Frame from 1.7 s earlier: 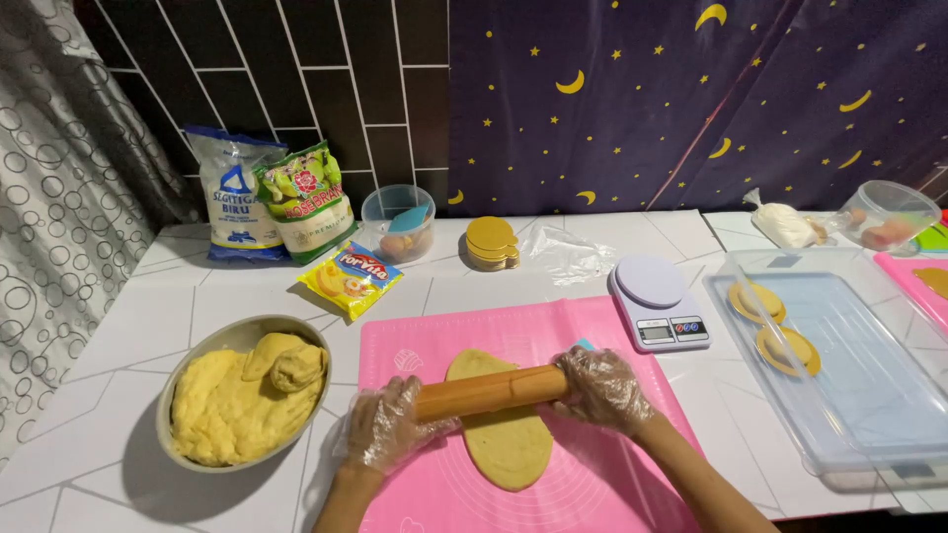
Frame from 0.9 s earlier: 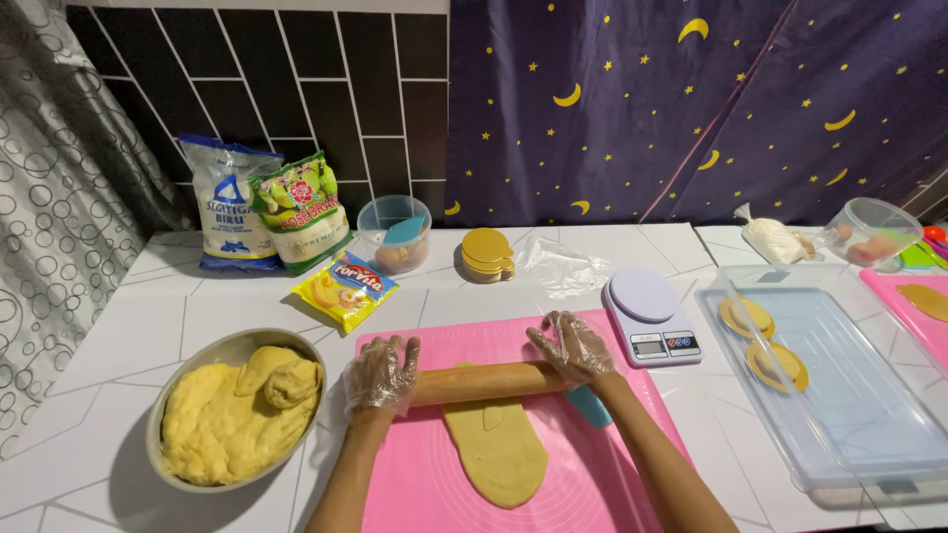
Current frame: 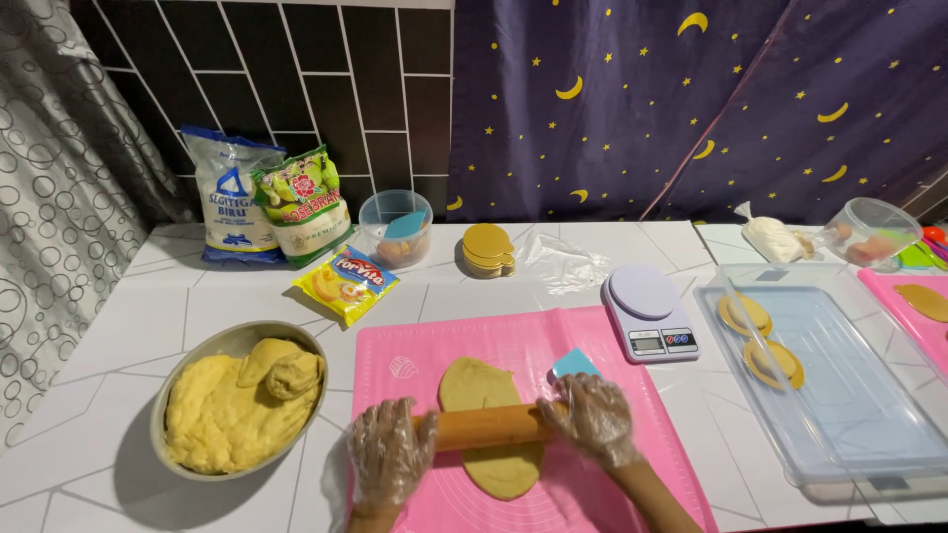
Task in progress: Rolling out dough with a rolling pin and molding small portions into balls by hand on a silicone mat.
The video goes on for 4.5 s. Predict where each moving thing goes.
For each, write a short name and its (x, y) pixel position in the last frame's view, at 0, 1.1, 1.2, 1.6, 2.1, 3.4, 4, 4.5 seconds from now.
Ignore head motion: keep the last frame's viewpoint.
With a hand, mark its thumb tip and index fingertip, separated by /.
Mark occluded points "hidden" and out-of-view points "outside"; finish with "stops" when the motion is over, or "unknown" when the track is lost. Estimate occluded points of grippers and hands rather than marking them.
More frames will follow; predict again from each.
wooden rolling pin: (487, 426) (494, 459) (496, 461) (482, 399) (478, 375) (483, 387) (480, 378) (489, 425)
left hand: (431, 411)/(407, 401) (439, 463)/(414, 450) (439, 467)/(416, 451) (428, 369)/(413, 375) (426, 340)/(412, 345) (421, 346)/(411, 363) (424, 339)/(411, 345) (432, 419)/(414, 418)
right hand: (544, 399)/(558, 387) (561, 440)/(565, 424) (557, 443)/(560, 433) (534, 367)/(536, 346) (529, 315)/(538, 322) (520, 352)/(530, 326) (529, 322)/(535, 330) (549, 394)/(555, 394)

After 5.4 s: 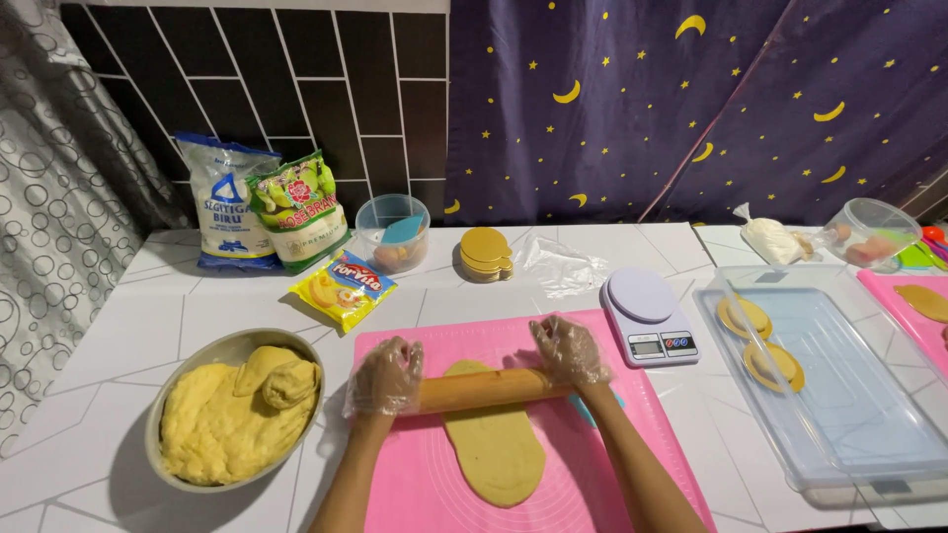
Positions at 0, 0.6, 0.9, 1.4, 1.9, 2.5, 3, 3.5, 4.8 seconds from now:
wooden rolling pin: (481, 389) (481, 392) (484, 411) (490, 466) (489, 438) (480, 377) (480, 372) (485, 406) (481, 383)
left hand: (421, 350)/(409, 361) (426, 358)/(411, 371) (428, 393)/(408, 399) (433, 475)/(409, 456) (435, 426)/(412, 416) (415, 317)/(404, 332) (422, 304)/(412, 319) (433, 383)/(418, 391) (430, 341)/(415, 350)
right hand: (527, 326)/(538, 335) (529, 334)/(536, 343) (547, 391)/(541, 379) (563, 445)/(567, 431) (549, 400)/(560, 401) (533, 308)/(541, 317) (530, 299)/(537, 308) (550, 365)/(537, 393) (520, 324)/(533, 338)

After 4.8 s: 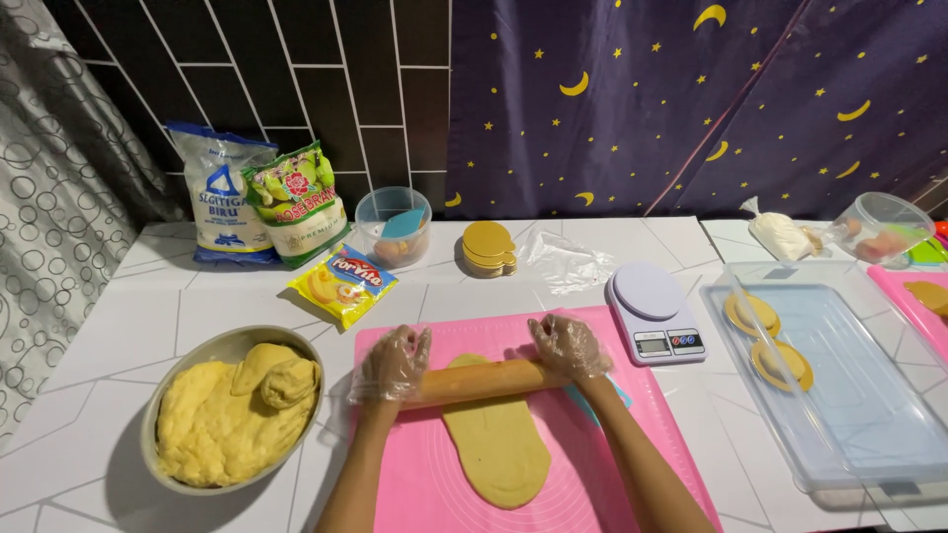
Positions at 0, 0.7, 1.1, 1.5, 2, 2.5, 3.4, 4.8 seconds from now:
wooden rolling pin: (483, 381) (485, 393) (489, 416) (492, 434) (487, 415) (483, 375) (487, 427) (476, 390)
left hand: (431, 338)/(416, 346) (431, 361)/(420, 377) (426, 403)/(418, 413) (434, 444)/(417, 420) (434, 411)/(419, 393) (430, 352)/(416, 361) (407, 450)/(409, 421) (403, 357)/(393, 352)
right hand: (524, 321)/(537, 334) (530, 356)/(544, 369) (554, 387)/(556, 394) (558, 420)/(556, 407) (553, 385)/(553, 385) (532, 351)/(541, 343) (562, 406)/(552, 397) (552, 348)/(555, 346)

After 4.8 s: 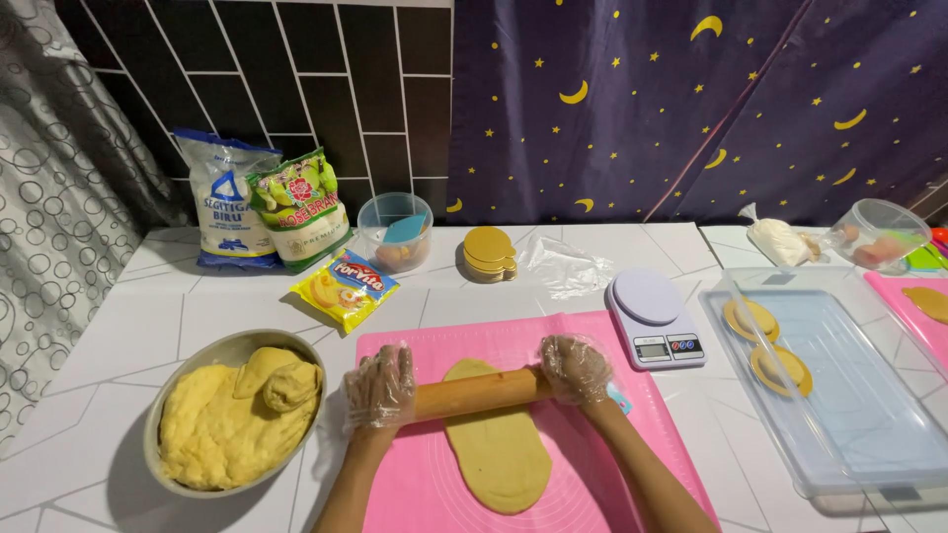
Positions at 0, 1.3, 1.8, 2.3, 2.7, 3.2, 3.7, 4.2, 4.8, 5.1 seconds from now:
wooden rolling pin: (478, 394) (485, 398) (490, 434) (488, 365) (482, 291) (477, 293) (481, 298) (480, 302) (473, 307) (473, 307)
left hand: (407, 360)/(397, 355) (416, 391)/(415, 387) (432, 455)/(409, 414) (435, 393)/(412, 349) (434, 314)/(410, 283) (428, 312)/(409, 284) (424, 317)/(412, 290) (426, 321)/(413, 297) (422, 324)/(411, 307) (422, 326)/(412, 307)
right hand: (554, 352)/(557, 350) (550, 379)/(544, 372) (545, 444)/(553, 400) (559, 376)/(558, 338) (536, 302)/(546, 271) (535, 314)/(536, 278) (538, 316)/(552, 288) (542, 311)/(549, 284) (535, 313)/(532, 286) (535, 315)/(530, 291)

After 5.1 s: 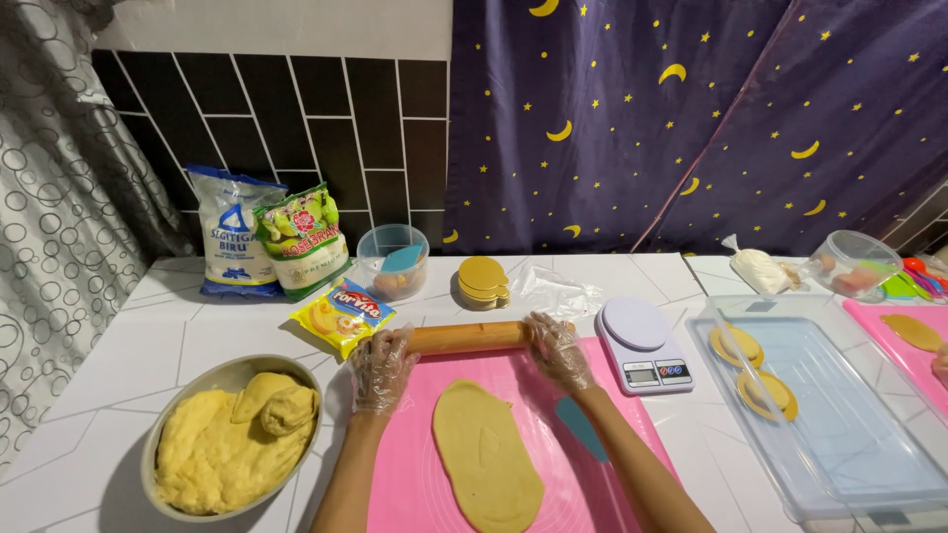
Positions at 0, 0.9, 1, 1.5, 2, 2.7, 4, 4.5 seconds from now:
blue plastic dough scraper: (582, 426) (582, 426) (582, 426) (582, 426) (582, 426) (582, 426) (480, 380) (435, 400)
left hand: (417, 356)/(408, 337) (428, 360)/(414, 347) (439, 360)/(428, 346) (526, 421)/(523, 400) (568, 432)/(563, 425) (512, 446)/(513, 444) (503, 486)/(487, 428) (506, 491)/(479, 435)
right hand: (527, 345)/(523, 322) (577, 313)/(544, 300) (581, 316)/(545, 301) (558, 335)/(524, 313) (568, 345)/(526, 316) (603, 357)/(559, 320) (489, 385)/(481, 377) (447, 398)/(442, 398)

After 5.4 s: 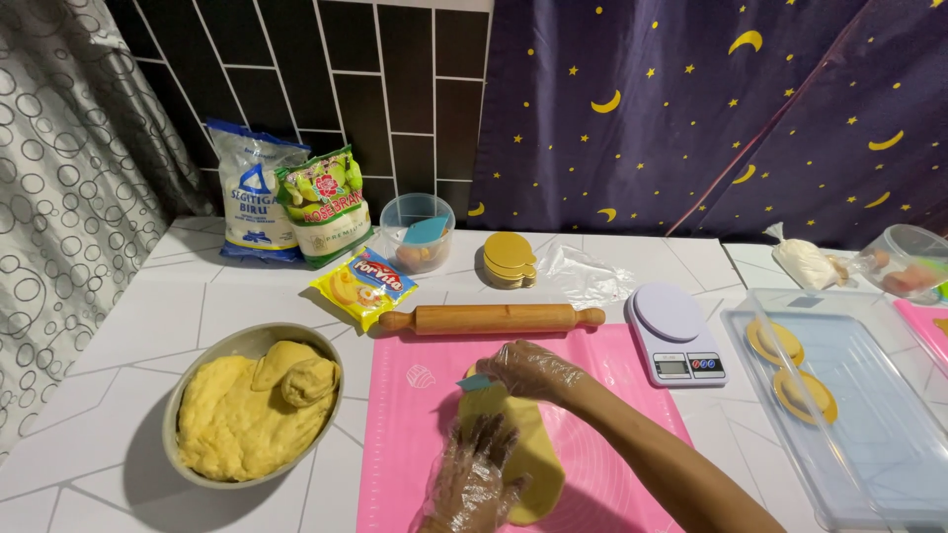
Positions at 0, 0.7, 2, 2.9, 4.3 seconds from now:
blue plastic dough scraper: (481, 381) (505, 377) (590, 395) (594, 408) (594, 408)
left hand: (524, 483)/(512, 425) (524, 479)/(509, 421) (520, 475)/(513, 424) (421, 361)/(423, 343) (390, 353)/(400, 343)
right hand: (488, 379)/(481, 378) (519, 376)/(515, 380) (601, 395)/(595, 393) (696, 386)/(698, 357) (498, 375)/(479, 353)

